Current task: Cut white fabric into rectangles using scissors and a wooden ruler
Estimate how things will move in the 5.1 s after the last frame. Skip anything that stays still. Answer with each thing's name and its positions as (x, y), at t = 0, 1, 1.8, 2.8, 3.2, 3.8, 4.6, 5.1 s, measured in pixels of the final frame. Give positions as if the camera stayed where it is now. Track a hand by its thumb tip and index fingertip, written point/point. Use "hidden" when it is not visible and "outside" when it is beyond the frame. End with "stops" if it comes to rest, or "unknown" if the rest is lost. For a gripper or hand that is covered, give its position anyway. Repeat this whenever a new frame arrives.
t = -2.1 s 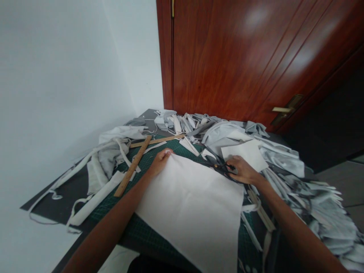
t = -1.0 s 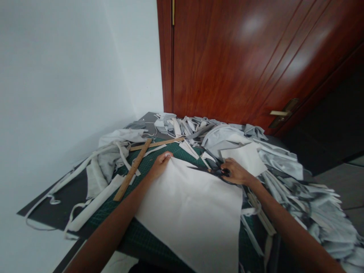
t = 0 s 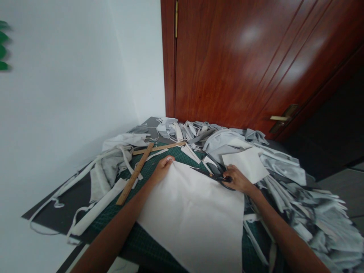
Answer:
black tailor scissors: (214, 177) (215, 178) (211, 175) (205, 173) stops
right hand: (221, 180)/(226, 182) (222, 182)/(227, 183) (220, 180)/(224, 181) (212, 179)/(218, 180) (212, 179)/(218, 181) (213, 178)/(219, 181) (215, 179)/(221, 181) (215, 180)/(220, 181)

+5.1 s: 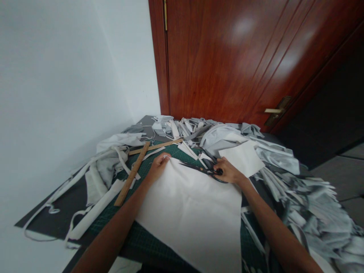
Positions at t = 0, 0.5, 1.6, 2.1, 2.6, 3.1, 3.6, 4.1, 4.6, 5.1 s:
left hand: (170, 157)/(170, 159) (169, 156)/(169, 160) (169, 155)/(168, 157) (168, 156)/(166, 158) (169, 157)/(167, 159) (170, 157)/(168, 159) (170, 159)/(170, 160) (171, 158)/(169, 160) (171, 158)/(171, 160) (173, 161)/(171, 167)
right hand: (213, 175)/(217, 175) (213, 175)/(218, 175) (210, 174)/(214, 174) (209, 175)/(214, 174) (210, 173)/(215, 173) (208, 173)/(214, 173) (205, 174)/(211, 174) stops

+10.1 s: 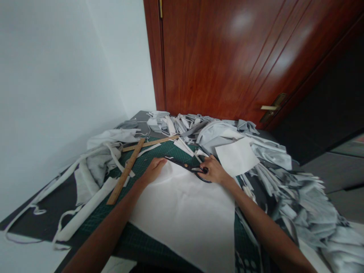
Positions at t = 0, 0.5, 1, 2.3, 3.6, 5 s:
large white fabric rectangle: (186, 210) (186, 210) (186, 210) (180, 201) (178, 196) (176, 195)
black tailor scissors: (189, 168) (189, 168) (189, 168) (226, 148) (213, 154) (217, 153)
right hand: (196, 174)/(202, 173) (197, 174)/(204, 174) (197, 174)/(203, 174) (219, 155)/(220, 163) (211, 162)/(216, 164) (214, 161)/(217, 163)

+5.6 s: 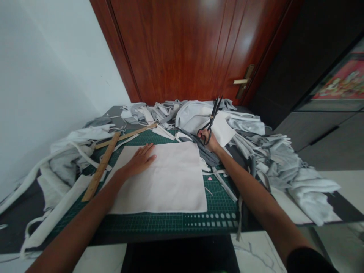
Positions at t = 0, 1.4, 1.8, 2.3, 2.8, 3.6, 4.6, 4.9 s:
large white fabric rectangle: (159, 177) (155, 169) (144, 149) (151, 149) (149, 152) stops
black tailor scissors: (210, 124) (196, 126) (202, 107) (195, 118) (194, 119) (194, 119) (204, 95) (194, 117)
left hand: (154, 157)/(154, 147) (179, 120)/(175, 129) (158, 96)/(163, 113) (156, 91)/(160, 113) (156, 98)/(153, 117) (155, 97)/(145, 117) (154, 91)/(147, 110) (153, 87)/(153, 109)
right hand: (200, 129)/(200, 136) (192, 135)/(198, 140) (194, 123)/(200, 126) (199, 128)/(206, 125) (204, 128)/(207, 127) (199, 129)/(207, 129) (196, 118)/(200, 128) (198, 129)/(204, 126)

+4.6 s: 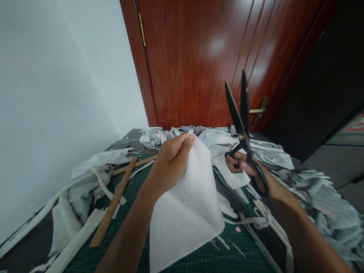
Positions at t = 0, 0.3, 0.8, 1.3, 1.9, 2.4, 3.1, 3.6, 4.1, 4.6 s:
large white fabric rectangle: (187, 202) (187, 202) (189, 204) (188, 205) (193, 206) stops
black tailor scissors: (241, 136) (226, 155) (225, 154) (225, 155) (225, 156) (225, 156) (223, 154) (223, 156) (222, 155) (221, 154)
left hand: (193, 135)/(185, 153) (194, 133)/(191, 152) (196, 142)/(189, 161) (193, 144)/(194, 159) (194, 143)/(202, 150) (196, 142)/(202, 147) (194, 142)/(193, 157) (194, 141)/(195, 153) (192, 141)/(196, 148) (192, 142)/(194, 153)
right hand: (235, 162)/(233, 168) (231, 169)/(238, 167) (241, 168)/(243, 163) (243, 169)/(243, 164) (242, 168)/(243, 165) (240, 170)/(243, 167) (238, 167)/(244, 167) (239, 169)/(243, 164) (236, 169)/(239, 166) (235, 169)/(239, 167)

